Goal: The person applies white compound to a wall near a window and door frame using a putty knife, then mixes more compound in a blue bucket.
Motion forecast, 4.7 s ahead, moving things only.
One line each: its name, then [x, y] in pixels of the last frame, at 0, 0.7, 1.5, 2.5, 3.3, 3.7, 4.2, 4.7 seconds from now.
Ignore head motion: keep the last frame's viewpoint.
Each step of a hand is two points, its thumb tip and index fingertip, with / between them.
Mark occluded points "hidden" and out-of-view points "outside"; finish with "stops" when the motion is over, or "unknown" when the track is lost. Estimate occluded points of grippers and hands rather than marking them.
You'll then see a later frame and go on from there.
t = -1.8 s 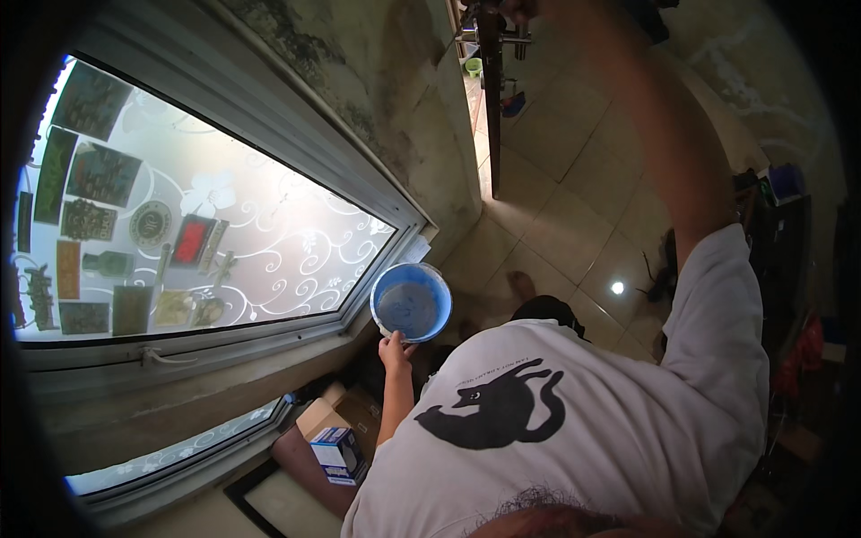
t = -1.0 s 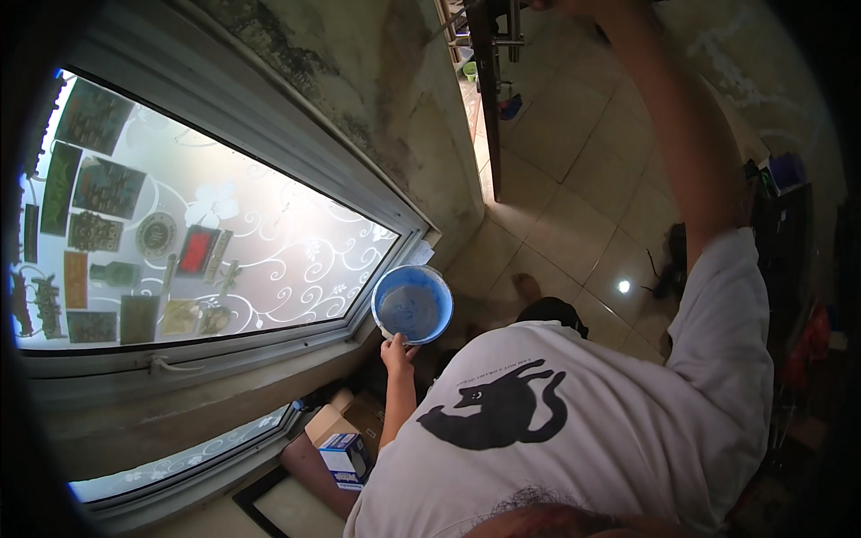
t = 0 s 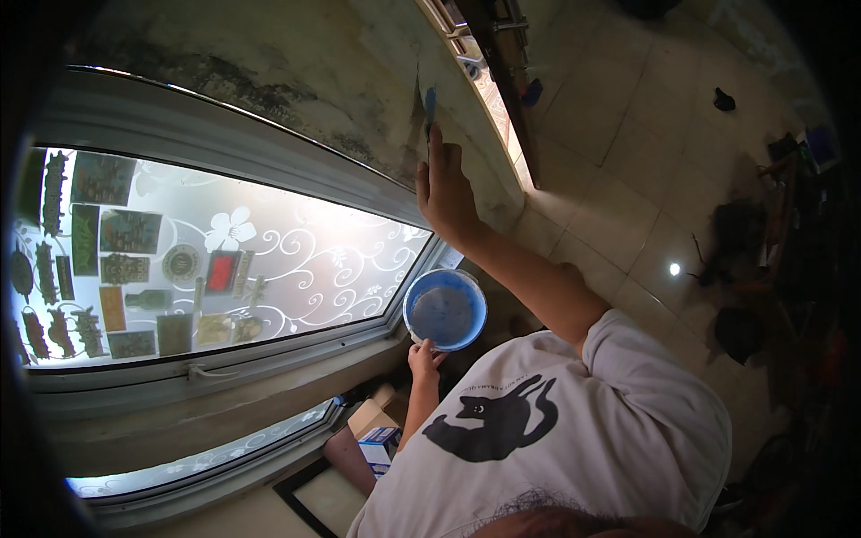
blue plastic bucket: [444, 309] [447, 311] [447, 316] [451, 321] [449, 323] [451, 324] stops
putty knife with blue blade: [429, 110] [456, 126] [457, 156] [447, 120] [478, 136] [469, 105] [479, 106] [495, 142]
left hand: [430, 340]/[428, 340] [432, 341]/[431, 340] [433, 345]/[432, 345] [435, 351]/[432, 353] stops
right hand: [421, 168]/[438, 127] [449, 175]/[468, 137] [462, 204]/[472, 169] [462, 158]/[463, 127] [492, 169]/[493, 142] [483, 136]/[481, 108] [497, 140]/[493, 112] [509, 167]/[505, 144]

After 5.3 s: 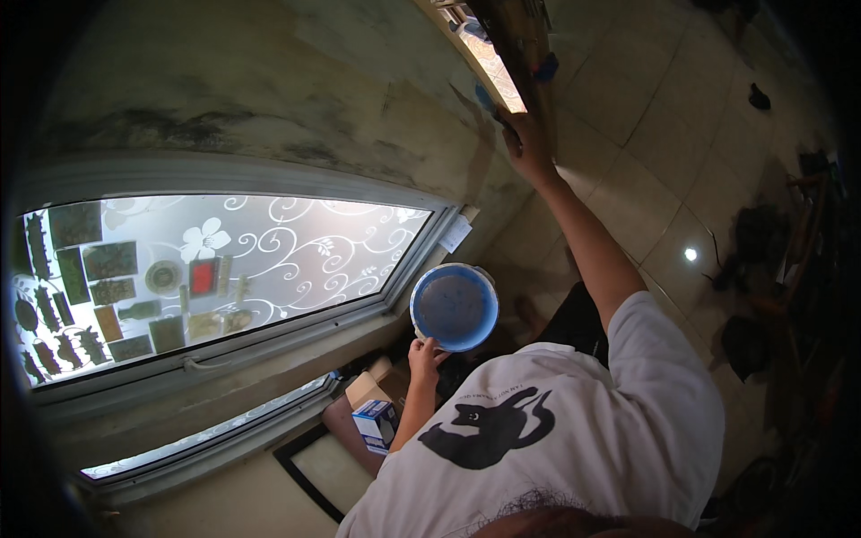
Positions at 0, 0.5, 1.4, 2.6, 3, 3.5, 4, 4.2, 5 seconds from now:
putty knife with blue blade: [487, 102] [501, 113] [465, 94] [504, 151] [459, 107] [514, 162] [507, 158] [485, 154] [491, 169]
right hand: [508, 129]/[500, 105] [515, 144]/[513, 119] [491, 127]/[484, 100] [524, 178]/[517, 157] [492, 141]/[484, 116] [534, 194]/[529, 172] [499, 182]/[510, 160] [478, 184]/[488, 161] [488, 197]/[496, 175]

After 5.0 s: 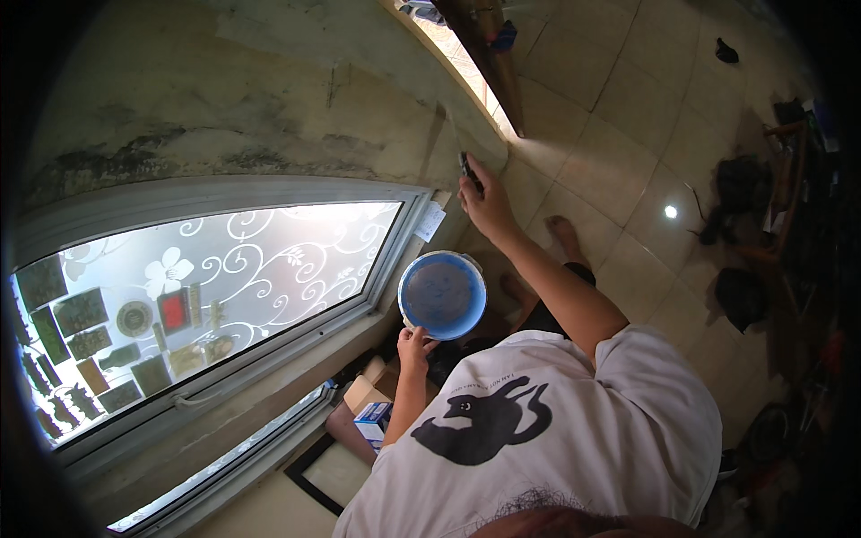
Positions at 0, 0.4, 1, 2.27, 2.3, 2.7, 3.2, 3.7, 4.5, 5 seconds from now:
blue plastic bucket: [441, 295] [444, 291] [444, 291] [442, 286] [441, 286] [443, 279] [435, 276] [461, 288] [531, 311] [545, 316]
putty knife with blue blade: [459, 148] [446, 150] [457, 153] [462, 82] [461, 78] [434, 26] [455, 67] outside outside [462, 79]
left hand: [424, 326]/[420, 328] [424, 321]/[421, 324] [426, 323]/[422, 324] [434, 320]/[433, 321] [434, 320]/[433, 322] [438, 317]/[436, 315] [436, 315]/[433, 316] [466, 327]/[463, 326] [549, 343]/[546, 343] [572, 341]/[573, 344]
right hand: [459, 178]/[464, 154] [447, 189]/[453, 163] [455, 180]/[461, 157] [472, 68]/[483, 83] [470, 65]/[481, 81] outside/[451, 12] [457, 52]/[472, 68] outside outside [440, 61]/[455, 79]

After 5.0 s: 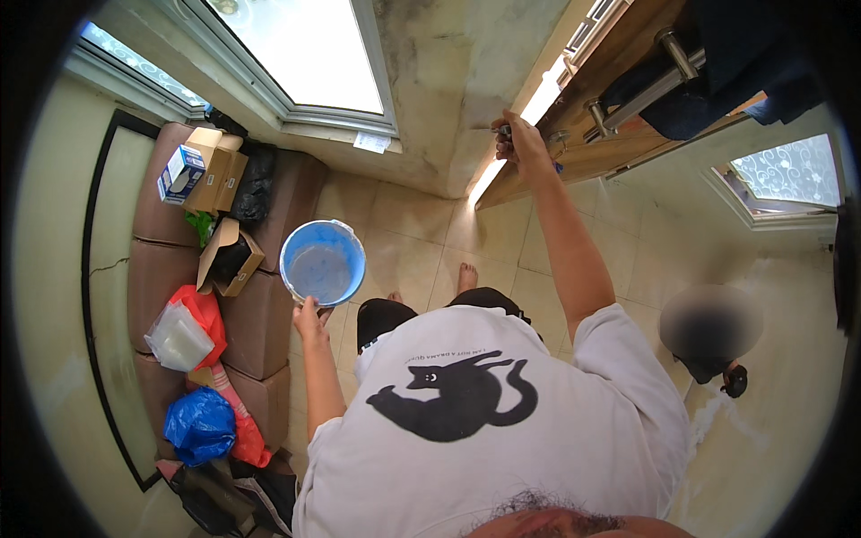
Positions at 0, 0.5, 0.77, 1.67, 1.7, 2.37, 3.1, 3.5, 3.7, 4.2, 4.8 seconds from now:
blue plastic bucket: [323, 264] [349, 239] [339, 233] [343, 231] [343, 231] [348, 229] [354, 224] [359, 218] [358, 217] [359, 213] [344, 227]
putty knife with blue blade: [495, 130] [532, 79] [483, 126] [493, 124] [495, 120] [514, 111] [563, 25] outside outside [583, 32] outside
left hand: [311, 296]/[309, 298] [334, 270]/[331, 272] [323, 265]/[321, 265] [325, 262]/[323, 261] [325, 261]/[323, 261] [330, 258]/[328, 259] [336, 252]/[333, 252] [340, 247]/[336, 244] [339, 244]/[337, 242] [341, 241]/[338, 239] [329, 256]/[325, 255]
right hand: [506, 111]/[494, 126] [566, 46]/[534, 70] [495, 95]/[482, 117] [514, 99]/[495, 117] [516, 97]/[496, 115] [543, 83]/[519, 107] outside/[582, 10] unknown

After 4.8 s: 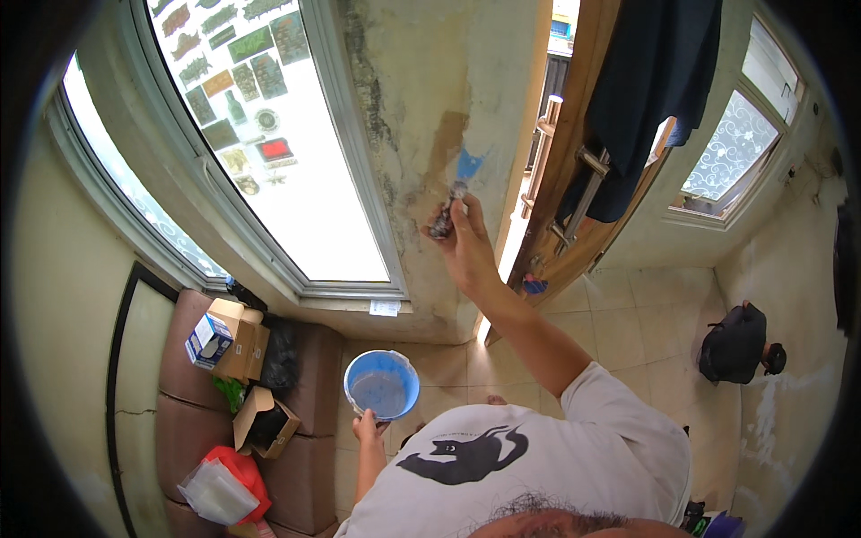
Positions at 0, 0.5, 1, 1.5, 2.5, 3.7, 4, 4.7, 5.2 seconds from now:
blue plastic bucket: [381, 385] [363, 391] [367, 385] [368, 385] [338, 394] [352, 385] [354, 385] [357, 390] [370, 387]
putty knife with blue blade: [465, 169] [433, 134] [456, 129] [487, 161] [404, 140] [489, 156] [498, 150] [507, 158] [500, 202]
left hand: [372, 411]/[368, 411] [355, 418]/[351, 417] [356, 409]/[352, 409] [356, 410]/[352, 409] [326, 418]/[323, 416] [339, 409]/[335, 406] [340, 409]/[336, 406] [343, 414]/[340, 412] [359, 414]/[355, 412]
right hand: [459, 202]/[448, 196] [413, 164]/[406, 166] [441, 158]/[432, 163] [472, 199]/[487, 171] [373, 183]/[406, 158] [479, 198]/[494, 169] [487, 193]/[501, 164] [498, 198]/[512, 170] [495, 238]/[505, 212]

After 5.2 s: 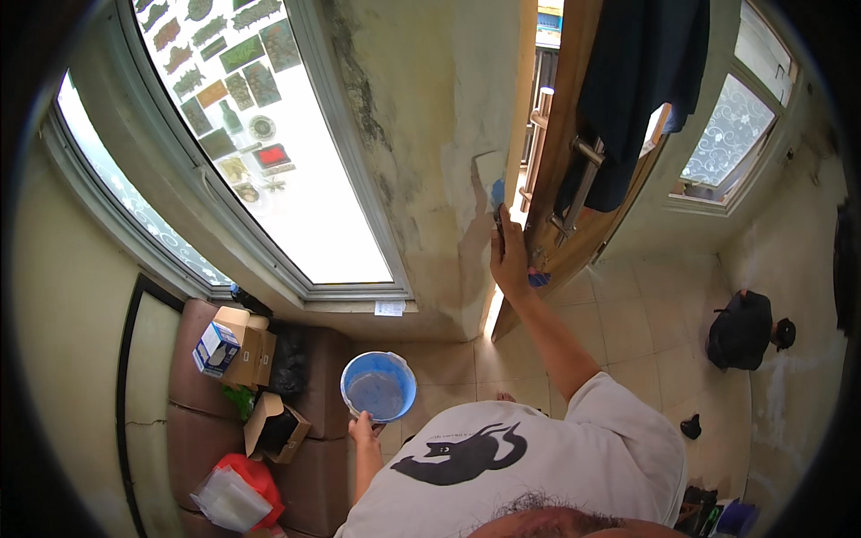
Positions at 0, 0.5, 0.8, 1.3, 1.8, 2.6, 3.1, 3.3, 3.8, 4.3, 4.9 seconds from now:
blue plastic bucket: [378, 387] [388, 382] [389, 387] [395, 379] [405, 360] [399, 369] [372, 391] [371, 386] [377, 376] [376, 372] [383, 367]
putty knife with blue blade: [498, 196] [479, 94] [492, 185] [486, 277] [464, 324] hidden hidden hidden [373, 52] [403, 306] [423, 330]
left hand: [368, 414]/[364, 412] [380, 412]/[375, 411] [383, 416]/[377, 414] [387, 404]/[376, 406] [387, 387]/[379, 385] [386, 397]/[376, 396] [366, 408]/[353, 414] [365, 405]/[353, 409] [368, 400]/[358, 405] [367, 395]/[356, 398] [362, 385]/[358, 391]
right hand: [495, 233]/[503, 206] [485, 145]/[491, 109] [501, 228]/[505, 199] [502, 304]/[504, 290] [483, 335]/[483, 326] unknown

